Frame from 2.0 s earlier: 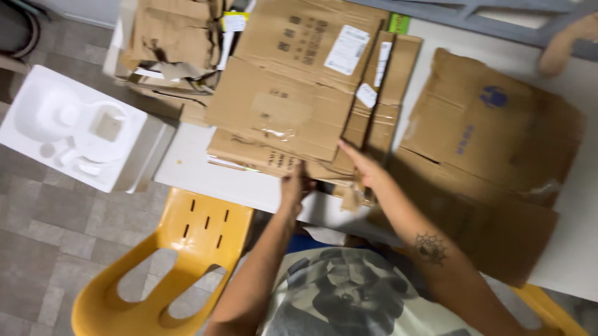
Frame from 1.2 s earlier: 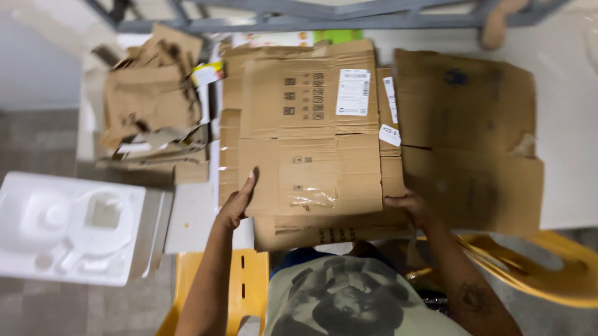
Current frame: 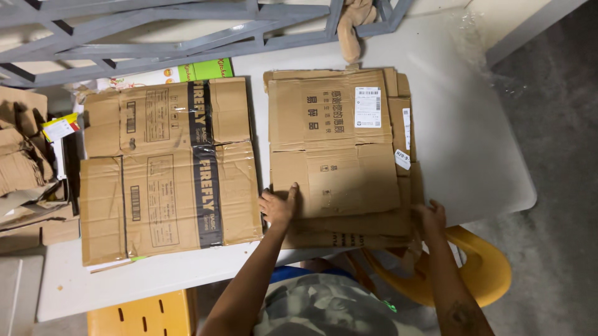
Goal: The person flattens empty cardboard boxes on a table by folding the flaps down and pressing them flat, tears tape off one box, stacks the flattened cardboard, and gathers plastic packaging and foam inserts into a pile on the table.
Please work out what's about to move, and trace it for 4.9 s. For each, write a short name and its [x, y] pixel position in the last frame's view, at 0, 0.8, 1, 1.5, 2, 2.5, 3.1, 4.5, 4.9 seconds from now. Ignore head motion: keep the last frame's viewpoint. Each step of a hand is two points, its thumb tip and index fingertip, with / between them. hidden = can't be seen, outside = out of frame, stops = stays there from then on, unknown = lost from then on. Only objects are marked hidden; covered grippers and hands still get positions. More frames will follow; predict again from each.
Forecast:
flattened cardboard boxes with white shipping labels: [336, 154] [336, 158] [297, 166] [213, 154] [151, 157] [151, 173] [166, 156] [371, 176] [410, 149]
flattened Firefly cardboard stack: [168, 168] [168, 168] [168, 168] [168, 168] [168, 168] [168, 168] [216, 115] [437, 74] [480, 45]
left hand: [297, 187]/[265, 193] [279, 187]/[255, 194] [233, 202]/[206, 211] [91, 206]/[82, 207] [38, 221]/[32, 233] [77, 223]/[67, 234] [79, 204]/[72, 219] [321, 209]/[302, 209] [371, 181]/[345, 183]
right hand: [415, 202]/[430, 199] [411, 212]/[425, 216] [374, 213]/[391, 212] [290, 213]/[310, 211] [229, 206]/[245, 201] [209, 209]/[226, 201] [241, 183]/[267, 187] [465, 215]/[479, 225] [522, 209]/[546, 225]

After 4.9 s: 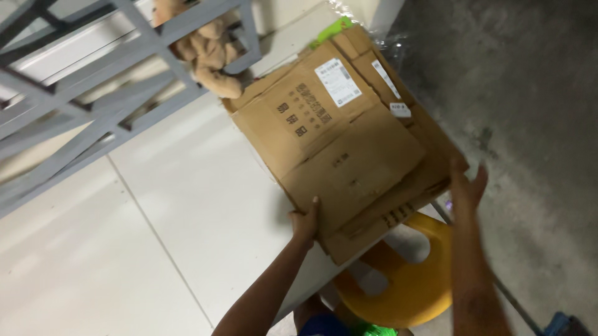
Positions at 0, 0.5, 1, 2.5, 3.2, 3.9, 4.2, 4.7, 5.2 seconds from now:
flattened cardboard boxes with white shipping labels: [341, 145] [344, 112] [345, 105] [355, 150] stops
flattened Firefly cardboard stack: [338, 32] [335, 6] hidden hidden hidden hidden hidden hidden hidden
pile of torn cardboard scraps: outside outside outside outside outside [48, 332] [113, 313] [116, 295] [221, 196]
left hand: [317, 200]/[299, 210] [316, 168]/[280, 175] [309, 166]/[281, 162] outside outside outside outside outside [180, 242]/[169, 234]
right hand: [457, 158]/[487, 159] [374, 170]/[404, 169] [375, 171]/[404, 168] [147, 331]/[157, 320] outside [167, 298]/[166, 296] [187, 272]/[201, 274] [193, 272]/[201, 265] [307, 199]/[307, 195]

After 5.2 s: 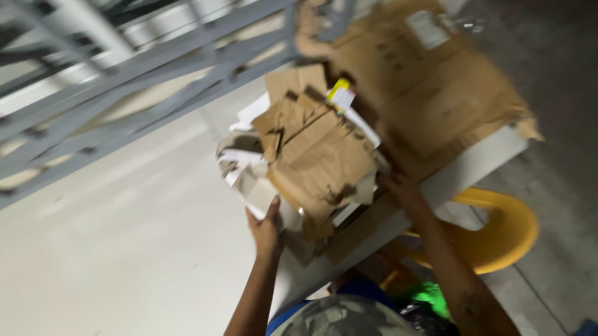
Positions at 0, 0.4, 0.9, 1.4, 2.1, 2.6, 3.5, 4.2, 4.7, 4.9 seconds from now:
pile of torn cardboard scraps: [313, 163] [488, 27] [491, 16] [506, 99] stops
white molded foam insert: outside outside outside outside outside outside [330, 123] [431, 32] [442, 26] [448, 23]
left hand: [275, 199]/[261, 192] [390, 97]/[373, 93] [396, 83]/[373, 93] [337, 188]/[322, 193] outside outside [323, 203]/[287, 173] [422, 75]/[380, 82] [430, 69]/[387, 78] [426, 71]/[381, 81]
right hand: [384, 180]/[380, 178] [500, 95]/[499, 86] [497, 68]/[491, 82] [391, 185]/[394, 187] outside/[142, 324] outside [422, 159]/[428, 154] [491, 58]/[490, 69] [522, 46]/[511, 59] [543, 45]/[530, 58]

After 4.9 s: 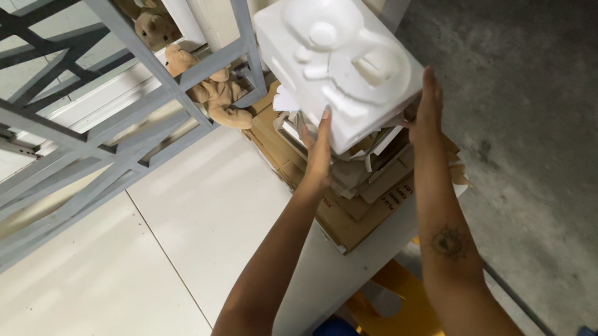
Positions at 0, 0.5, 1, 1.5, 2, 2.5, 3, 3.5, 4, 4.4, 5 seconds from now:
bundle of black and green plastic packaging: outside outside outside outside outside outside outside [424, 322] [416, 252] [382, 261] [266, 325]
white plastic mailer with brown tape: hidden hidden outside outside outside outside outside outside [432, 248] [391, 249] outside
clear bubble wrap: hidden hidden hidden hidden hidden hidden hidden hidden outside outside [401, 332]
left hand: [327, 117]/[301, 124] [311, 167]/[297, 165] [352, 293]/[352, 287] outside outside outside outside outside [386, 274]/[396, 268] [359, 285]/[370, 280] outside
right hand: [427, 72]/[430, 77] [417, 114]/[424, 114] [380, 315]/[382, 311] outside outside outside outside outside outside outside outside

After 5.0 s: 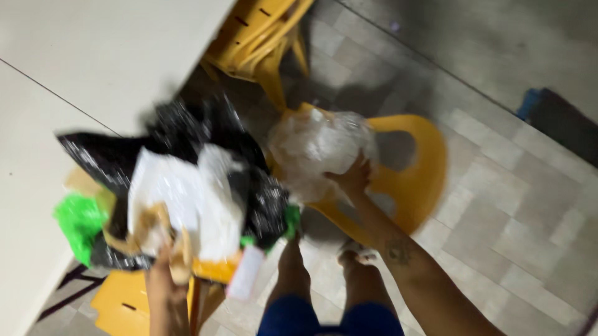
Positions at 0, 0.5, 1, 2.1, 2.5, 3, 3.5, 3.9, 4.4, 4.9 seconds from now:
bundle of black and green plastic packaging: [182, 196] [223, 215] [218, 218] [78, 229] [97, 251] stops
white plastic mailer with brown tape: [185, 203] [239, 219] [233, 229] outside outside stops
clear bubble wrap: [318, 154] [349, 159] [369, 158] [92, 99] [96, 106] [96, 106] [96, 106] [96, 106] [109, 92] [81, 111]
clear plastic bag: hidden hidden hidden [94, 52] [147, 128] [147, 128] [147, 128] [147, 128] [137, 77] [165, 76]
small clear plastic tray: hidden hidden hidden [335, 195] [335, 195] [338, 192] [328, 205] [250, 132] [174, 53] hidden
left hand: [166, 246]/[173, 240] [211, 252]/[210, 248] [200, 258]/[196, 250] outside [50, 258]/outside [325, 219]/[321, 212] [308, 244]/[304, 239] [214, 221]/[196, 213] [88, 139]/[63, 118] outside
right hand: [336, 166]/[343, 154] [389, 163]/[398, 152] [418, 174]/[433, 158] [127, 112]/[123, 61] [230, 138]/[238, 127] [337, 196]/[340, 194] [336, 207]/[340, 206] [275, 136]/[280, 134] [176, 119]/[170, 73] [200, 49]/[190, 41]

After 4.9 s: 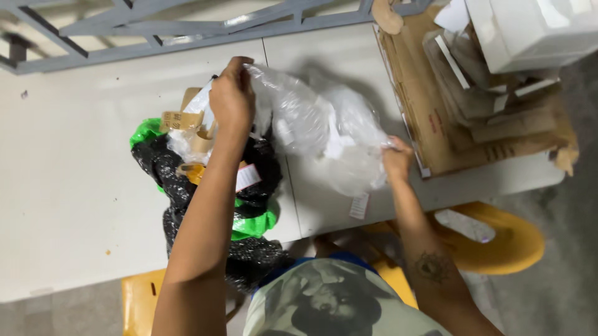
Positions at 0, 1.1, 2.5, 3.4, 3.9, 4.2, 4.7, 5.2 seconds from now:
white plastic mailer with brown tape: [198, 121] [198, 121] [198, 121] [198, 121] [198, 121] [173, 153] [187, 102] [220, 97]
clear bubble wrap: [294, 117] [296, 122] [171, 195] stops
clear plastic bag: [353, 140] [395, 142] [9, 231] [74, 249] [49, 254] [57, 225] [95, 216] [135, 200]
left hand: [242, 70]/[247, 60] [360, 169]/[351, 120] outside [51, 300]/outside [18, 288]/outside [38, 266]/outside [84, 253]/[7, 230] [198, 206]/[139, 181]
right hand: [389, 146]/[388, 137] [398, 123]/[396, 121] [24, 178]/outside [104, 237]/[97, 218] [169, 171]/[198, 144] [203, 160]/[226, 129] [232, 124]/[248, 101] [263, 129]/[271, 109]

